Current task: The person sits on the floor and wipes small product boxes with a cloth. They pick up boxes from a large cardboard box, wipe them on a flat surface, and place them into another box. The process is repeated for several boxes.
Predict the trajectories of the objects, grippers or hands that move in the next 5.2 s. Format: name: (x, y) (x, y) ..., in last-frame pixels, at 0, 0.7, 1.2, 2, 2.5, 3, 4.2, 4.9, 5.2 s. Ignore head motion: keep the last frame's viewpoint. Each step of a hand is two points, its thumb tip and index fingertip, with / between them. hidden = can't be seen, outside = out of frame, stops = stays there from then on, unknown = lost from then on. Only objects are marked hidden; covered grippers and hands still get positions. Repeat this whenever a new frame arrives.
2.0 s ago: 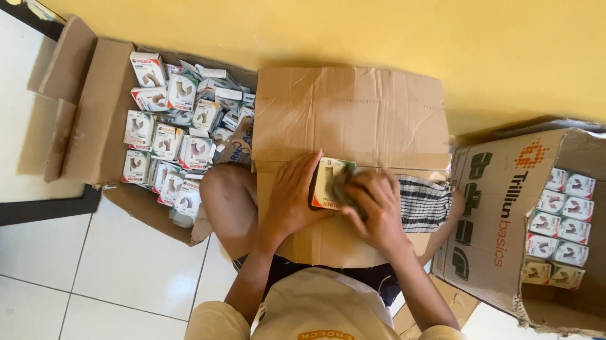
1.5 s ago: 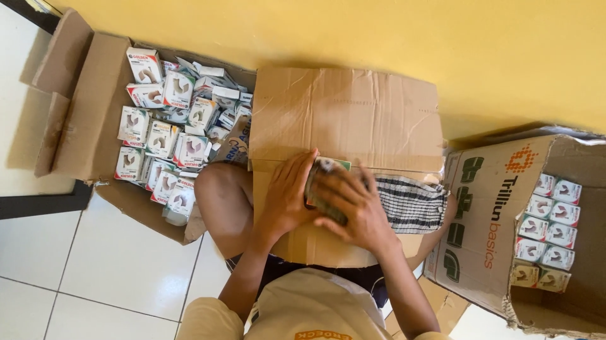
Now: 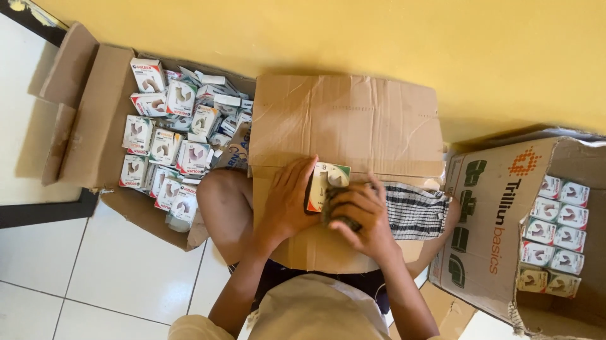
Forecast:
left hand: (327, 211)/(317, 158) (331, 215)/(318, 157) (332, 216)/(319, 159) (328, 210)/(318, 158) (330, 210)/(327, 152) (324, 210)/(324, 147) (331, 215)/(318, 151) (315, 208)/(313, 146) (319, 206)/(313, 147)
right hand: (326, 226)/(332, 217) (341, 209)/(339, 211) (330, 200)/(334, 181) (325, 224)/(322, 213) (347, 203)/(341, 186) (332, 223)/(324, 208) (313, 210)/(331, 173) (308, 204)/(321, 169) (324, 205)/(335, 177)

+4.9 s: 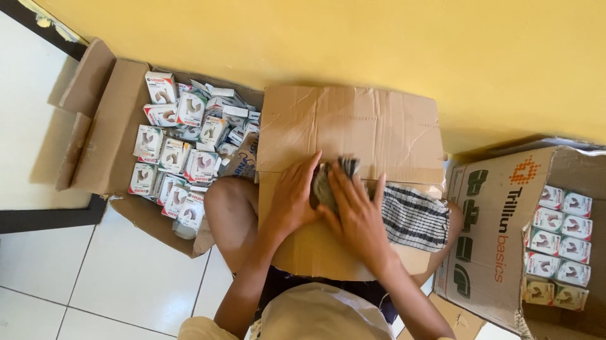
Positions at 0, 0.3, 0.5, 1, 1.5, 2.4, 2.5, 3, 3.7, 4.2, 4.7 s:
small cream product box with green and orange corners: (329, 186) (336, 188) (337, 186) (335, 187) (336, 186) (346, 203) (346, 202) (349, 197) (339, 203) (339, 198) (341, 194)
black and white checkered cloth: (396, 212) (401, 218) (393, 220) (395, 216) (396, 216) (409, 209) (409, 209) (411, 210) (407, 209) (395, 210) (408, 208)
left hand: (322, 213)/(320, 153) (326, 211)/(320, 153) (313, 191)/(320, 153) (324, 207)/(322, 155) (331, 210)/(329, 159) (355, 258)/(349, 157) (353, 260)/(347, 154) (350, 236)/(341, 159) (358, 231)/(352, 172) (355, 232)/(351, 169) (350, 224)/(345, 160)
right hand: (316, 207)/(328, 174) (331, 209)/(342, 182) (316, 231)/(320, 212) (317, 219)/(326, 193) (335, 219)/(330, 199) (362, 184)/(357, 178) (363, 184)/(359, 176) (363, 188)/(361, 187) (358, 205)/(339, 193) (344, 222)/(328, 218) (378, 195)/(364, 183)

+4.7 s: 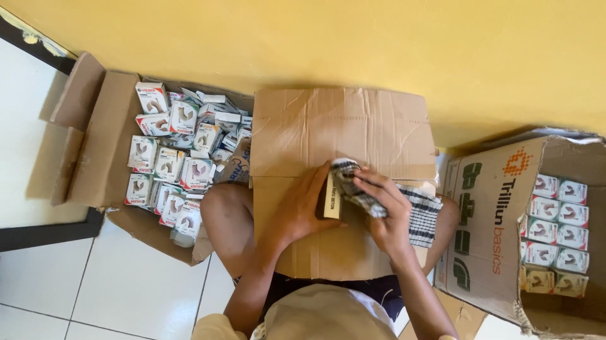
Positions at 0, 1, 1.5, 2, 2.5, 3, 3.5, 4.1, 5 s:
small cream product box with green and orange corners: (332, 195) (314, 186) (315, 187) (314, 183) (314, 184) (313, 185) (314, 188) (315, 186) (326, 201)
black and white checkered cloth: (398, 206) (372, 212) (375, 213) (373, 213) (374, 209) (372, 211) (373, 219) (376, 219) (391, 219)
left hand: (343, 225)/(334, 162) (304, 187)/(305, 162) (308, 199)/(305, 158) (294, 193)/(307, 153) (299, 184)/(304, 155) (294, 191)/(305, 157) (298, 192)/(307, 164) (314, 197)/(308, 163) (335, 226)/(328, 177)
right hand: (368, 195)/(353, 184) (299, 243)/(297, 209) (313, 226)/(310, 207) (314, 225)/(311, 214) (312, 218)/(315, 197) (313, 220)/(321, 195) (316, 232)/(322, 201) (320, 226)/(330, 194) (345, 217)/(339, 210)

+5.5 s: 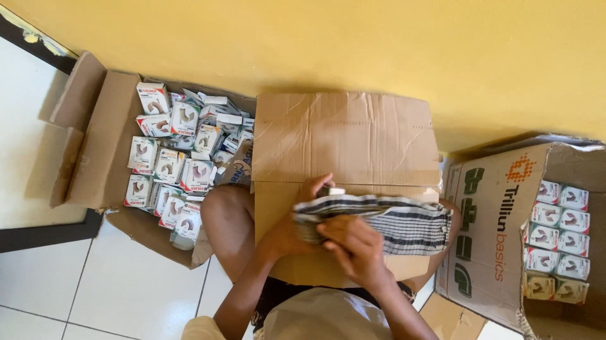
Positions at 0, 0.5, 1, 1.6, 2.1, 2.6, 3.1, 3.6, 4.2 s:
small cream product box with green and orange corners: (335, 198) (329, 195) (330, 196) (328, 199) (316, 205) (317, 196) (319, 201) hidden hidden
black and white checkered cloth: (380, 221) (379, 215) (384, 220) (388, 228) (382, 221) (386, 223) (387, 237) (389, 239) (392, 247)
left hand: (340, 246)/(330, 177) (340, 234)/(333, 176) (337, 219)/(328, 180) (339, 221)/(328, 171) (332, 235)/(309, 174) (297, 217)/(309, 171) (299, 225)/(310, 174) (310, 223)/(306, 175) (296, 220)/(305, 178)
right hand: (324, 244)/(320, 229) (329, 249)/(324, 228) (332, 237)/(328, 232) (329, 249)/(332, 231) (320, 236)/(322, 200) (315, 246)/(318, 225) (323, 228)/(328, 230) (323, 218)/(325, 197) (317, 240)/(320, 216)

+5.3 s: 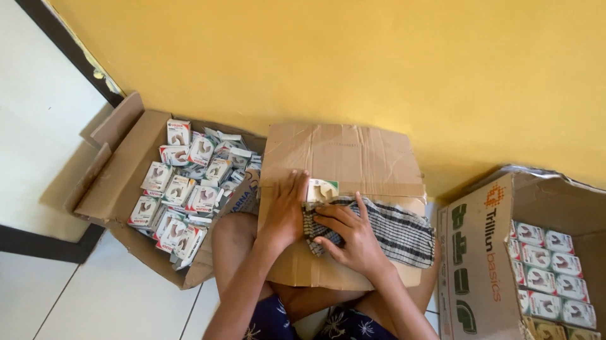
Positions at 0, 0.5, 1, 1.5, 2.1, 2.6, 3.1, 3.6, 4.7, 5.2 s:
small cream product box with green and orange corners: (322, 196) (334, 183) (337, 181) (338, 187) (340, 188) (337, 188) (339, 187) (338, 187) (335, 188) (331, 189)
black and white checkered cloth: (378, 229) (384, 214) (388, 209) (395, 204) (397, 208) (391, 204) (398, 208) (395, 206) (391, 205) (387, 200)
left hand: (292, 216)/(310, 173) (325, 210)/(326, 169) (331, 205)/(335, 164) (330, 208)/(334, 166) (332, 211)/(340, 166) (331, 212)/(337, 167) (333, 214)/(339, 163) (333, 212)/(337, 164) (333, 211)/(337, 165) (328, 207)/(335, 160)
right hand: (314, 237)/(314, 222) (318, 219)/(323, 192) (327, 207)/(334, 176) (350, 190)/(348, 180) (347, 194)/(347, 196) (335, 202)/(337, 188) (348, 194)/(349, 196) (343, 195)/(339, 193) (339, 194)/(342, 181) (323, 194)/(330, 179)

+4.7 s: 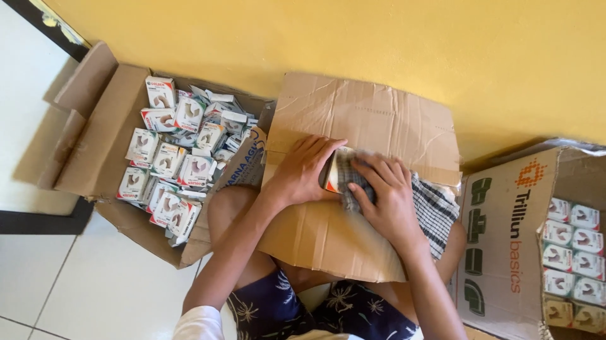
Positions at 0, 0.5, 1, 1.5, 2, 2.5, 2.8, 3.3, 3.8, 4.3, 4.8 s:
left hand: (341, 198)/(347, 143) (335, 192)/(345, 137) (339, 193)/(342, 135) (338, 197)/(344, 135) (337, 190)/(342, 137) (338, 191)/(342, 135) (335, 187)/(341, 135) (336, 188)/(343, 137) stops
right hand: (348, 184)/(353, 167) (328, 184)/(338, 164) (349, 171)/(352, 171) (354, 162)/(352, 162) (349, 175)/(353, 171) (351, 179)/(357, 184) (353, 179)/(357, 182) (338, 198)/(340, 176) (345, 193)/(347, 180) (339, 200)/(341, 188) (353, 177)/(361, 182)

